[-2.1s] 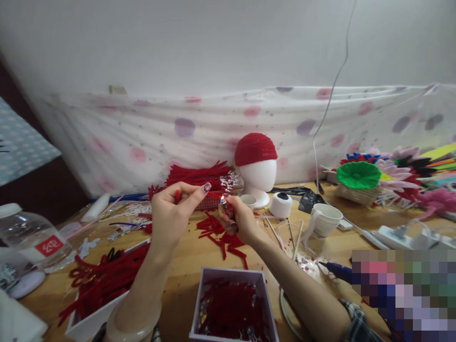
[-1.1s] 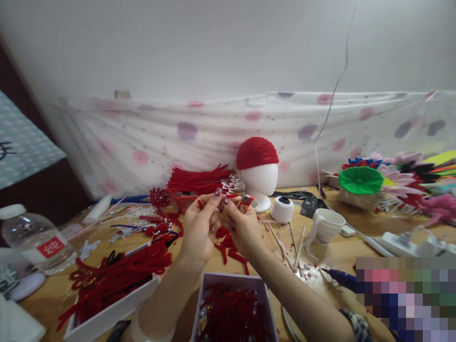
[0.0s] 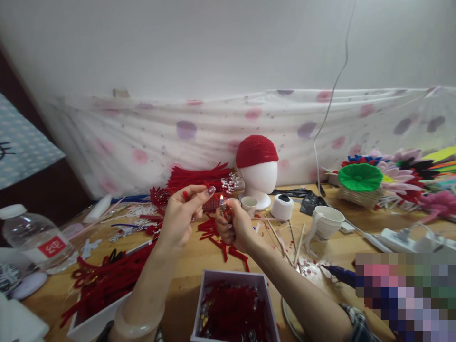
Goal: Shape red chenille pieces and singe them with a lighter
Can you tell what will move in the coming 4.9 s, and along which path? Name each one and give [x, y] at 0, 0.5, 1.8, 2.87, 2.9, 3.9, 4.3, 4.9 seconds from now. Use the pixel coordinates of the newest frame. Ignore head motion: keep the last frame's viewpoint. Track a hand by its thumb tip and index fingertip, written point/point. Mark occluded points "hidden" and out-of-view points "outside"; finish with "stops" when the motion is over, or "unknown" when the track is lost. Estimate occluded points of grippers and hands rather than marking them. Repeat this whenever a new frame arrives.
red lighter: [226, 212] [222, 217] [240, 199] [238, 206] [238, 205] [222, 214] [223, 214] [252, 196]
short red chenille piece: [186, 196] [187, 196] hidden [213, 196] [213, 196] [207, 193] [207, 193] [232, 188]
left hand: [218, 192]/[206, 191] [219, 191]/[207, 191] [219, 195]/[208, 204] [211, 184]/[211, 187] [211, 183]/[210, 186] [200, 182]/[200, 182] [200, 182]/[199, 181] [223, 204]/[230, 203]
right hand: [220, 203]/[224, 220] [217, 205]/[222, 223] [238, 183]/[240, 206] [212, 206]/[212, 210] [211, 207]/[212, 211] [217, 206]/[221, 224] [220, 198]/[223, 221] [232, 190]/[227, 198]

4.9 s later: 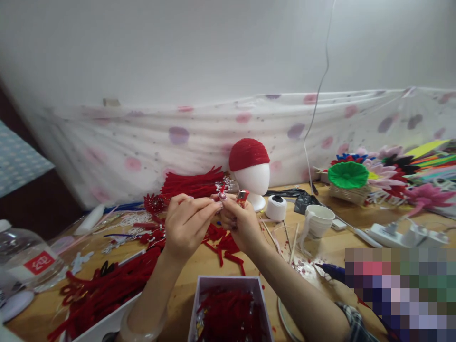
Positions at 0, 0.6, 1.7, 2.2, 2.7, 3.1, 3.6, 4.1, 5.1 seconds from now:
red lighter: [242, 199] [230, 205] [214, 219] [214, 220] [227, 206] [242, 194] [255, 186] [260, 181] [226, 202]
short red chenille piece: [222, 192] [210, 204] [200, 202] [199, 202] [200, 201] [218, 260] hidden hidden hidden
bunch of short red chenille pieces: [219, 237] [219, 237] [219, 237] [219, 237] [219, 237] [219, 237] [231, 239] [236, 236] [208, 208]
left hand: [214, 208]/[221, 206] [209, 202]/[210, 202] [197, 190]/[197, 190] [195, 189]/[196, 189] [197, 190]/[197, 191] [218, 254]/[217, 263] [227, 243]/[236, 236] [233, 241]/[243, 236] [215, 195]/[213, 193]
right hand: [221, 194]/[218, 202] [208, 210]/[215, 222] [210, 210]/[214, 228] [209, 208]/[213, 232] [224, 192]/[226, 216] [241, 177]/[242, 204] [255, 167]/[254, 193] [259, 160]/[258, 186] [216, 210]/[219, 214]

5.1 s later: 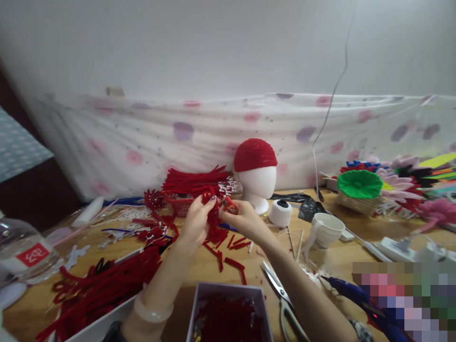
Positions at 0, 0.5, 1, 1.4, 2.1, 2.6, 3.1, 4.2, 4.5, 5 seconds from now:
red lighter: [229, 205] [241, 199] [229, 209] [222, 218] [220, 221] [233, 210] [245, 202] [222, 217] [226, 212] [255, 193]
bunch of short red chenille pieces: [212, 211] [192, 194] [178, 193] [175, 197] [177, 196] [208, 229] [196, 205] [183, 199] [181, 198] [210, 233]
short red chenille piece: hidden [210, 198] [201, 196] [205, 197] [205, 198] [227, 206] [222, 199] [207, 196] [207, 195] hidden
left hand: [219, 197]/[216, 195] [210, 187]/[207, 191] [198, 182]/[195, 186] [198, 183]/[196, 188] [198, 183]/[196, 187] [218, 215]/[218, 206] [221, 201]/[221, 203] [209, 189]/[207, 189] [209, 189]/[205, 189] [226, 251]/[230, 247]
right hand: [219, 213]/[221, 217] [220, 202]/[222, 207] [221, 201]/[226, 218] [216, 210]/[220, 227] [214, 209]/[219, 229] [224, 197]/[225, 214] [222, 209]/[224, 223] [217, 208]/[220, 227] [223, 197]/[226, 221] [257, 172]/[252, 201]

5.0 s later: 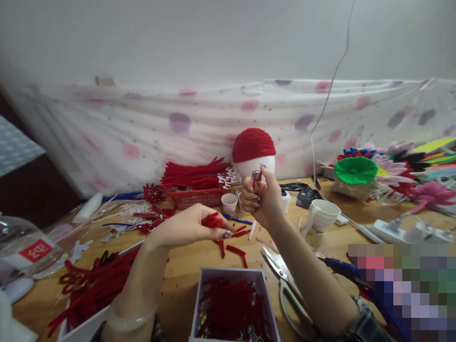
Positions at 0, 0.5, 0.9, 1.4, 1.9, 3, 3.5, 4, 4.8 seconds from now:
red lighter: [256, 181] [243, 192] [254, 181] [246, 187] [234, 199] [224, 209] [245, 194] [252, 197] [244, 196]
bunch of short red chenille pieces: [212, 221] [212, 202] [209, 199] [190, 190] [178, 190] [175, 189] [198, 227] [219, 242] [196, 196]
short red chenille piece: hidden hidden hidden [216, 183] [210, 185] [208, 190] [213, 189] [233, 192] [221, 196]
left hand: [229, 237]/[233, 233] [233, 210]/[226, 207] [230, 201]/[221, 206] [209, 178]/[210, 180] [200, 178]/[199, 182] [198, 177]/[195, 183] [205, 183]/[196, 197] [222, 194]/[218, 204] [223, 197]/[222, 202]
right hand: [258, 160]/[253, 189] [219, 201]/[220, 203] [233, 182]/[235, 186] [226, 185]/[238, 193] [227, 182]/[231, 209] [220, 192]/[227, 216] [223, 198]/[224, 190] [225, 192]/[223, 195] [221, 200]/[231, 214]

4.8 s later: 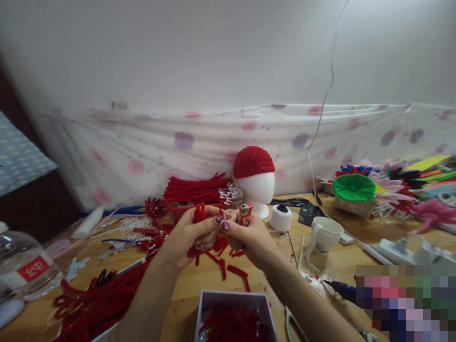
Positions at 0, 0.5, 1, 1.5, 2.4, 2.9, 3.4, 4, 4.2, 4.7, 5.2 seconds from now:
red lighter: [244, 215] [226, 225] [225, 227] [221, 229] [251, 207] [257, 198] [242, 207] [236, 214] [237, 214] [242, 206] [229, 220]
bunch of short red chenille pieces: [199, 215] [185, 207] [186, 207] [187, 208] [190, 214] [215, 272] [215, 236] [211, 227] [210, 227] [187, 207] [173, 209]
short red chenille piece: [222, 215] [214, 210] [215, 209] [214, 210] [219, 225] [226, 290] hidden hidden hidden hidden hidden
left hand: [225, 216]/[224, 221] [215, 203]/[209, 202] [216, 202]/[211, 203] [215, 202]/[210, 203] [222, 227]/[218, 225] [220, 295]/[209, 301] [229, 252]/[228, 245] [230, 236]/[226, 230] [230, 234]/[224, 230] [212, 202]/[207, 204] [198, 198]/[195, 202]
right hand: [222, 219]/[232, 232] [221, 216]/[224, 234] [219, 218]/[224, 236] [218, 219]/[224, 239] [251, 184]/[250, 215] [260, 178]/[253, 205] [222, 212]/[227, 219] [217, 220]/[220, 230] [219, 218]/[224, 230] [225, 202]/[231, 217] [225, 212]/[228, 230]

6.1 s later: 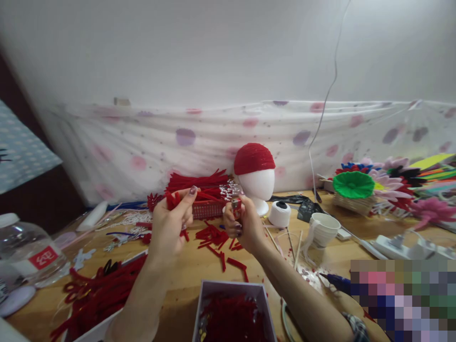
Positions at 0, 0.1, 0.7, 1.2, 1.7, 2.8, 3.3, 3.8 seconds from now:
red lighter: [237, 208] [239, 208] [248, 201] [237, 210] [222, 221] [254, 198] [234, 211] [241, 203]
bunch of short red chenille pieces: [173, 200] [193, 234] [198, 208] [185, 205] [181, 204] [206, 243] [212, 228] [193, 204]
short red chenille piece: [205, 197] [199, 192] [228, 197] [216, 209] [211, 206] [216, 278] hidden hidden
left hand: [197, 188]/[193, 196] [198, 193]/[197, 200] [223, 204]/[219, 203] [216, 202]/[209, 203] [211, 196]/[206, 199] [224, 256]/[224, 252] [228, 239]/[225, 235] [214, 197]/[209, 203]
right hand: [233, 196]/[231, 220] [232, 198]/[225, 210] [226, 203]/[228, 209] [231, 197]/[235, 219] [219, 210]/[225, 230] [252, 179]/[254, 205] [214, 221]/[216, 226] [221, 203]/[225, 212]

